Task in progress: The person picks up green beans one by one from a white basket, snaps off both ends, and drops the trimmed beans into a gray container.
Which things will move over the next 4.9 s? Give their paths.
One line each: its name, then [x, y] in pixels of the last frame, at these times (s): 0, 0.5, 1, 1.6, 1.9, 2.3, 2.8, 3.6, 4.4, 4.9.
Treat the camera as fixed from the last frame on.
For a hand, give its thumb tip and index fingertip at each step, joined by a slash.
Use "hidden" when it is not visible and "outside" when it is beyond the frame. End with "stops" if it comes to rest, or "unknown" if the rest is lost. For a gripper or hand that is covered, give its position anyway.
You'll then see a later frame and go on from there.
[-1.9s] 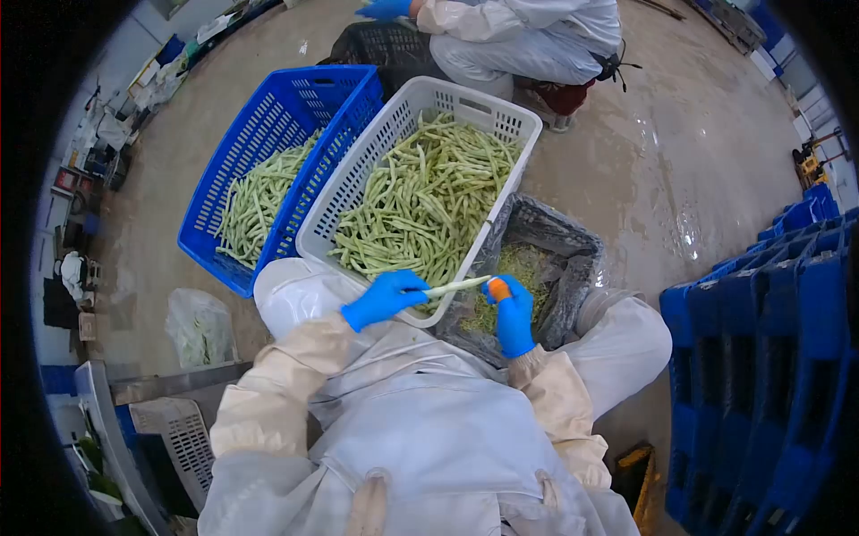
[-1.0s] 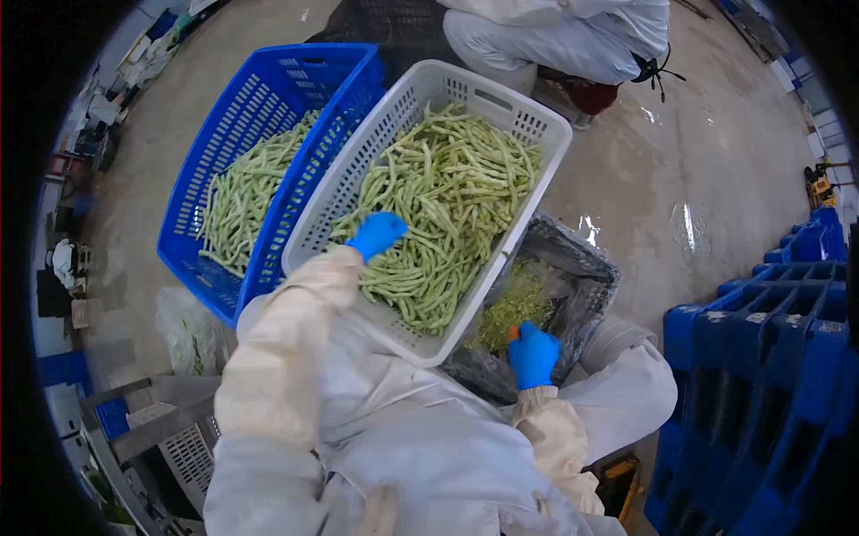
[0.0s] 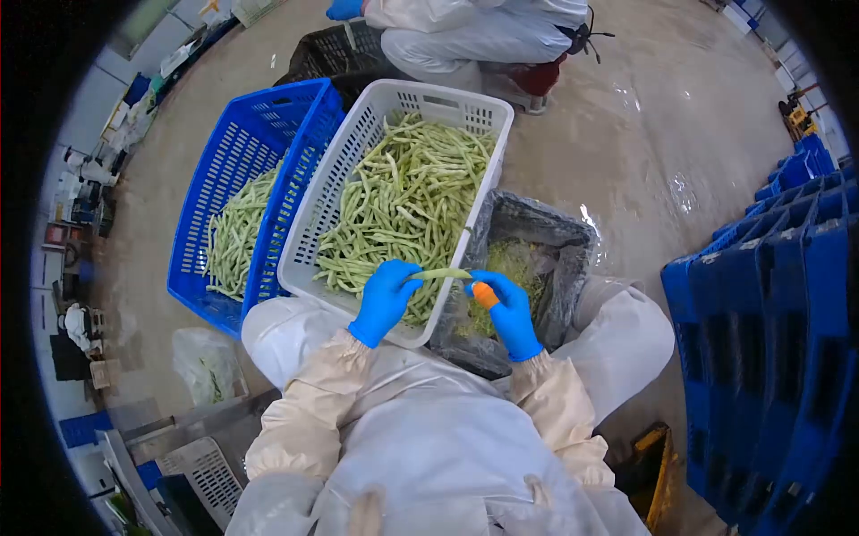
green bean: [432, 275] [437, 290] [360, 228] [429, 245] [436, 247] [453, 279] hidden hidden hidden hidden
curved green bean: hidden hidden hidden hidden hidden hidden hidden [372, 242] [405, 287] [401, 314]
left hand: [419, 283]/[418, 271] [426, 297]/[425, 285] [356, 220]/[368, 213] [414, 230]/[431, 220] [431, 239]/[445, 235] [445, 285]/[447, 277] [320, 214]/[316, 217] [368, 221]/[384, 224] [416, 247]/[427, 251] [421, 289]/[433, 281]
right hand: [479, 288]/[475, 277] [487, 302]/[477, 300] [555, 288]/[549, 284] [463, 312]/[452, 309] [458, 311]/[456, 309] [470, 307]/[468, 301] [515, 290]/[515, 282] [475, 284]/[476, 269] [439, 344]/[433, 331] [534, 279]/[527, 274]

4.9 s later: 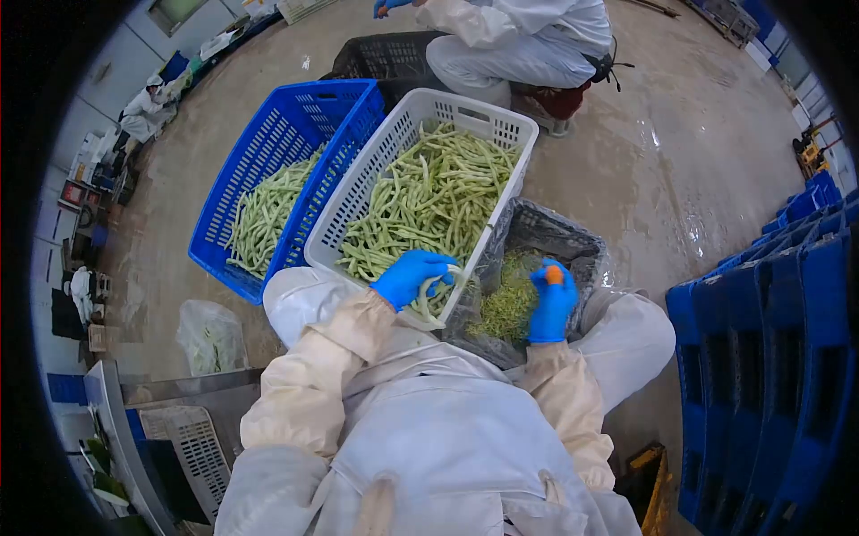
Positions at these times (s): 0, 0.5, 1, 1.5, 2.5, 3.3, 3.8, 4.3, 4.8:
green bean: hidden hidden hidden hidden hidden [451, 269] [484, 269] [416, 227] [439, 237]
left hand: [446, 266]/[456, 262] [445, 259]/[456, 255] [452, 273]/[455, 265] [414, 258]/[421, 264] [429, 243]/[430, 243] [439, 272]/[447, 260] [480, 285]/[484, 278] [394, 198]/[410, 188] [429, 212]/[440, 198]
right hand: [548, 269]/[542, 265] [485, 287]/[480, 279] [486, 287]/[484, 288] [484, 292]/[477, 295] [490, 287]/[499, 276] [492, 289]/[483, 288] [513, 282]/[502, 283] [520, 280]/[511, 278] [484, 294]/[471, 295]

